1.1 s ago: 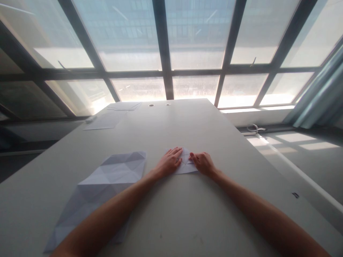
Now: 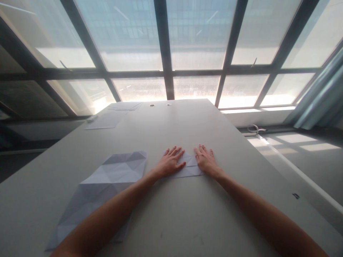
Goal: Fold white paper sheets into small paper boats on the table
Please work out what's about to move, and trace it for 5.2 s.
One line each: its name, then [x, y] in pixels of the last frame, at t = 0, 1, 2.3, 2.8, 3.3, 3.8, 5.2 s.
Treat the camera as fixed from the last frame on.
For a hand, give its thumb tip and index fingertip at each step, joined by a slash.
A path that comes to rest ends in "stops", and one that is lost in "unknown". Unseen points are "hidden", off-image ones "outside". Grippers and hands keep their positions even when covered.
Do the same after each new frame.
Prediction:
left hand: [185, 163]/[185, 151] [185, 162]/[184, 150] [184, 160]/[184, 151] [184, 162]/[184, 150] [185, 162]/[184, 150] [185, 163]/[184, 151] [175, 152]/[173, 143]
right hand: [196, 156]/[194, 149] [186, 165]/[181, 156] [187, 159]/[185, 161] [187, 162]/[186, 152] [200, 155]/[198, 146] [188, 163]/[183, 154] [190, 163]/[184, 156]

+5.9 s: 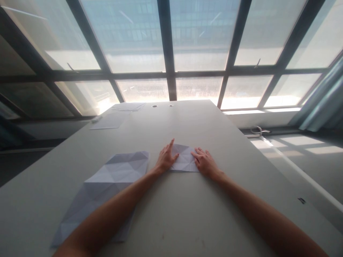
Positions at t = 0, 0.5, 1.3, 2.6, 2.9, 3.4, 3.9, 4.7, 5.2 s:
small folded white paper (boat in progress): [184, 158] [189, 161] [189, 163] [185, 168] [185, 169] [186, 169] [186, 170] [184, 168] [187, 166]
left hand: [178, 153]/[174, 139] [186, 160]/[189, 150] [187, 164]/[193, 156] [186, 163]/[190, 153] stops
right hand: [196, 159]/[191, 152] [195, 159]/[191, 152] [191, 161]/[190, 164] [186, 164]/[192, 172] [187, 163]/[192, 171] [189, 162]/[192, 168] [189, 162]/[189, 167] [187, 167]/[183, 157] [193, 162]/[188, 153]

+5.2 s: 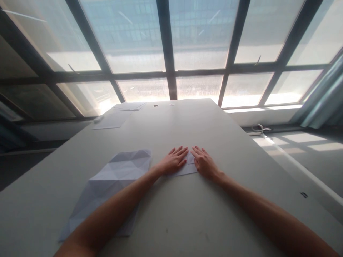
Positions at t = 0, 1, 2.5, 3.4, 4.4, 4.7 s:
small folded white paper (boat in progress): [189, 163] [185, 159] [191, 156] stops
left hand: [187, 161]/[189, 150] [179, 153]/[182, 144] [187, 155]/[190, 153] [191, 164]/[193, 151] [192, 166]/[196, 153] [192, 167]/[195, 152]
right hand: [195, 160]/[189, 151] [189, 164]/[188, 153] [199, 154]/[194, 150] [189, 163]/[190, 151] [193, 160]/[190, 150] [192, 161]/[193, 150]

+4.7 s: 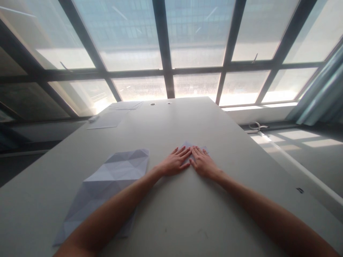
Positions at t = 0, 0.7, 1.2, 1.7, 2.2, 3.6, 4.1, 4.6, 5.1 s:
right hand: [190, 160]/[191, 149] [197, 155]/[200, 146] [195, 155]/[194, 145] [192, 159]/[189, 149] [192, 159]/[189, 149] [202, 152]/[205, 142] [192, 160]/[190, 149] [192, 160]/[190, 149] unknown

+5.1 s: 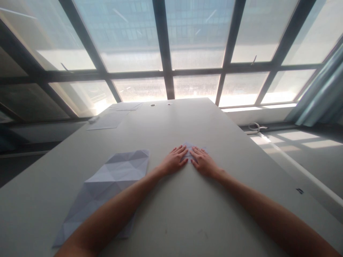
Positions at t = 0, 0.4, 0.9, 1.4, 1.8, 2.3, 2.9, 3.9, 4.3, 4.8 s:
small folded white paper (boat in progress): [189, 153] [189, 153] [189, 153] [189, 153] [189, 152] [190, 151] [187, 145] stops
left hand: [187, 160]/[190, 149] [188, 160]/[190, 149] [188, 160]/[190, 150] [189, 162]/[189, 148] [188, 160]/[190, 151] [185, 153]/[185, 151] [180, 146]/[179, 143] [176, 144]/[172, 139] [179, 148]/[178, 142] [178, 152]/[180, 148]

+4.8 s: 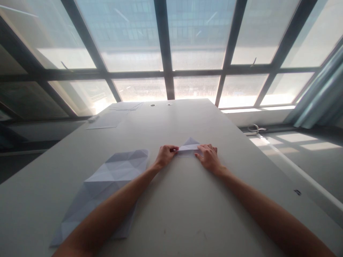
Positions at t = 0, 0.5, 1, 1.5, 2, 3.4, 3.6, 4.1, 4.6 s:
left hand: [178, 152]/[180, 149] [179, 146]/[181, 146] [178, 155]/[183, 149] [191, 162]/[190, 150] [183, 156]/[179, 146] [180, 156]/[184, 146] [181, 156]/[184, 147] [181, 155]/[180, 144] [174, 144]/[175, 143]
right hand: [196, 154]/[197, 148] [199, 149]/[198, 150] [201, 154]/[193, 150] [190, 161]/[189, 151] [198, 153]/[201, 145] [196, 155]/[198, 147] [196, 158]/[199, 152] [195, 156]/[197, 154] [200, 148]/[201, 148]

